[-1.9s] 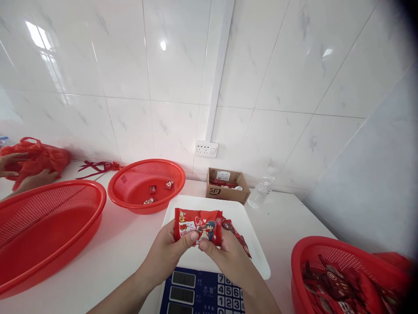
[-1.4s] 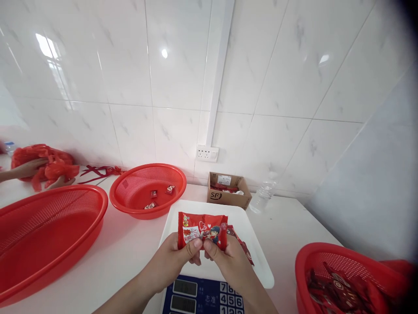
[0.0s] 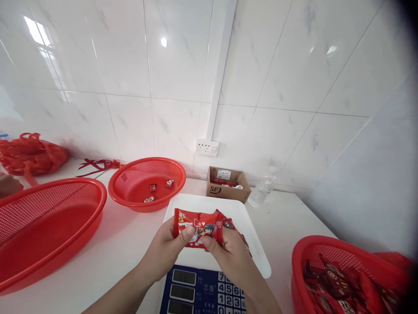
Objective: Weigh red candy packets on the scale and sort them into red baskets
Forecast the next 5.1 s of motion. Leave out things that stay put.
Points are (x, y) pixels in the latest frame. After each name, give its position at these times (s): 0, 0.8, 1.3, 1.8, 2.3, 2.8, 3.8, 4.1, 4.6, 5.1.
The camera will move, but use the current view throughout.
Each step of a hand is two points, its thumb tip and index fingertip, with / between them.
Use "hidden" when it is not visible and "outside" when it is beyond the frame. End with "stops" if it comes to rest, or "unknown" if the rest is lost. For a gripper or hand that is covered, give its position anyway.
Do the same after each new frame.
red candy packet with cartoon couple: (199, 228) (200, 233) (204, 237) (201, 230) (203, 222) (205, 221) (203, 220) (203, 222) (206, 228) (201, 223)
left hand: (195, 224)/(203, 217) (196, 229)/(203, 219) (204, 236)/(207, 224) (197, 224)/(202, 217) (200, 226)/(201, 215) (199, 225)/(200, 236) (202, 224)/(197, 250) (202, 229)/(202, 248) (207, 237)/(205, 250) (199, 223)/(199, 246)
right hand: (201, 233)/(194, 236) (204, 231)/(200, 235) (210, 224)/(208, 232) (198, 239)/(190, 223) (200, 229)/(194, 222) (207, 229)/(199, 236) (205, 226)/(198, 252) (205, 227)/(200, 248) (214, 222)/(202, 237) (204, 232)/(198, 246)

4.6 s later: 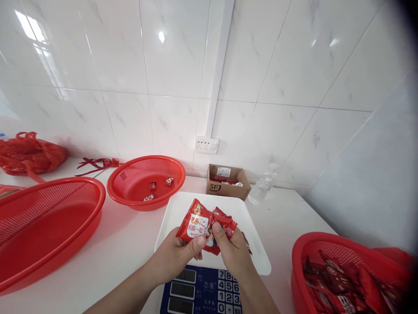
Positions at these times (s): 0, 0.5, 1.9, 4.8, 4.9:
large red plastic basket: (42, 231) (42, 231) (42, 231) (107, 212) (113, 205)
left hand: (206, 236)/(205, 249) (198, 222)/(199, 245) (195, 226)/(193, 247) (124, 238)/(133, 227) (133, 227)/(138, 215)
right hand: (213, 221)/(201, 236) (203, 231)/(197, 245) (217, 227)/(204, 220) (221, 223)/(218, 206) (214, 231)/(211, 210)

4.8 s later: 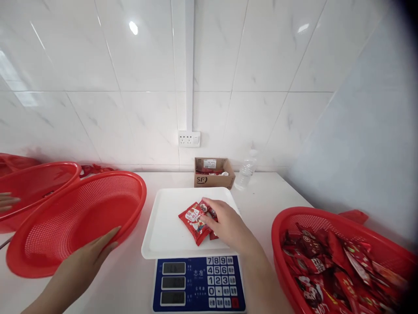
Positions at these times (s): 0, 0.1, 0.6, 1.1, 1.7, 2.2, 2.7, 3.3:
red candy packet with cartoon couple: (197, 222) (196, 221) (189, 235) (180, 225) (137, 204) stops
dark red patterned candy packets: (212, 215) (212, 215) (212, 215) (212, 215) (212, 215) (224, 224) (197, 197) (137, 194)
large red plastic basket: (84, 222) (90, 214) (106, 202) stops
left hand: (107, 245)/(118, 232) (116, 232)/(123, 220) (181, 234)/(181, 211) (169, 221)/(176, 211) (212, 241)/(211, 210) (230, 236)/(229, 222) (195, 200)/(202, 194) (137, 216)/(143, 200)
right hand: (203, 215)/(201, 199) (198, 223)/(194, 204) (196, 215)/(182, 209) (204, 208)/(198, 199) (226, 193)/(226, 181) (228, 192)/(224, 182) (233, 192)/(225, 184) (230, 193)/(222, 185)

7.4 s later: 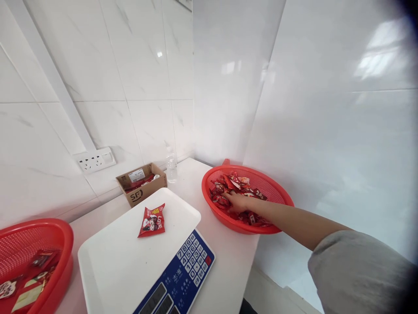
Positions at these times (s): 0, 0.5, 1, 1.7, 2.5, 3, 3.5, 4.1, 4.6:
small red candy packet with white label: hidden hidden (173, 217) (142, 257) stops
right hand: (229, 214)/(221, 194) (226, 198)/(223, 194) (172, 228)/(172, 220) (153, 246)/(147, 224) unknown

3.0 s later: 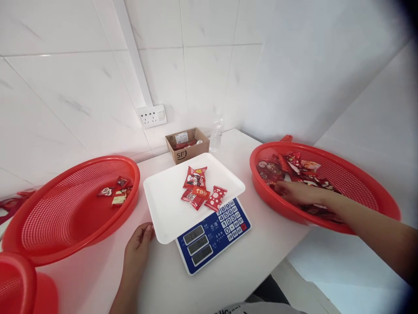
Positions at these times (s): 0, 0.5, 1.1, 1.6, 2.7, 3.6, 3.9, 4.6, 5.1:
small orange-red candy packet: (201, 193) (201, 193) (201, 193) (201, 193) (201, 193) (209, 183) (213, 179) (220, 181) (227, 181)
small dark red candy packet: hidden (269, 169) hidden hidden (207, 187) stops
left hand: (153, 225)/(155, 224) (153, 225)/(155, 223) (153, 227)/(155, 226) (153, 228)/(155, 227) (183, 214)/(188, 206) (195, 188)/(196, 186) (203, 185)/(207, 179) (206, 186)/(209, 179) (217, 185)/(209, 180)

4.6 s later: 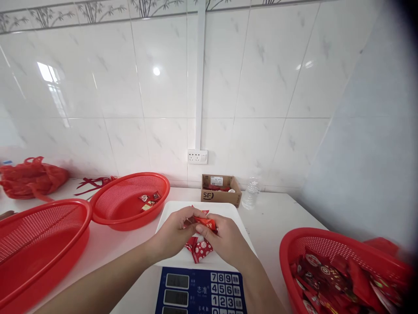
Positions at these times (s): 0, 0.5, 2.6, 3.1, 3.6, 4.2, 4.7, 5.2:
small round red plastic basket: (38, 249) (38, 249) hidden hidden (136, 179) (143, 195) stops
small orange-red candy packet: (206, 223) (208, 224) (227, 214) (222, 214) (226, 214) (222, 215) (224, 222) (226, 229)
right hand: (198, 222)/(199, 229) (201, 219)/(204, 237) (217, 207)/(217, 221) (213, 209)/(213, 221) (217, 209)/(217, 222) (212, 210)/(213, 222) (192, 243)/(190, 218) (193, 243)/(189, 221)

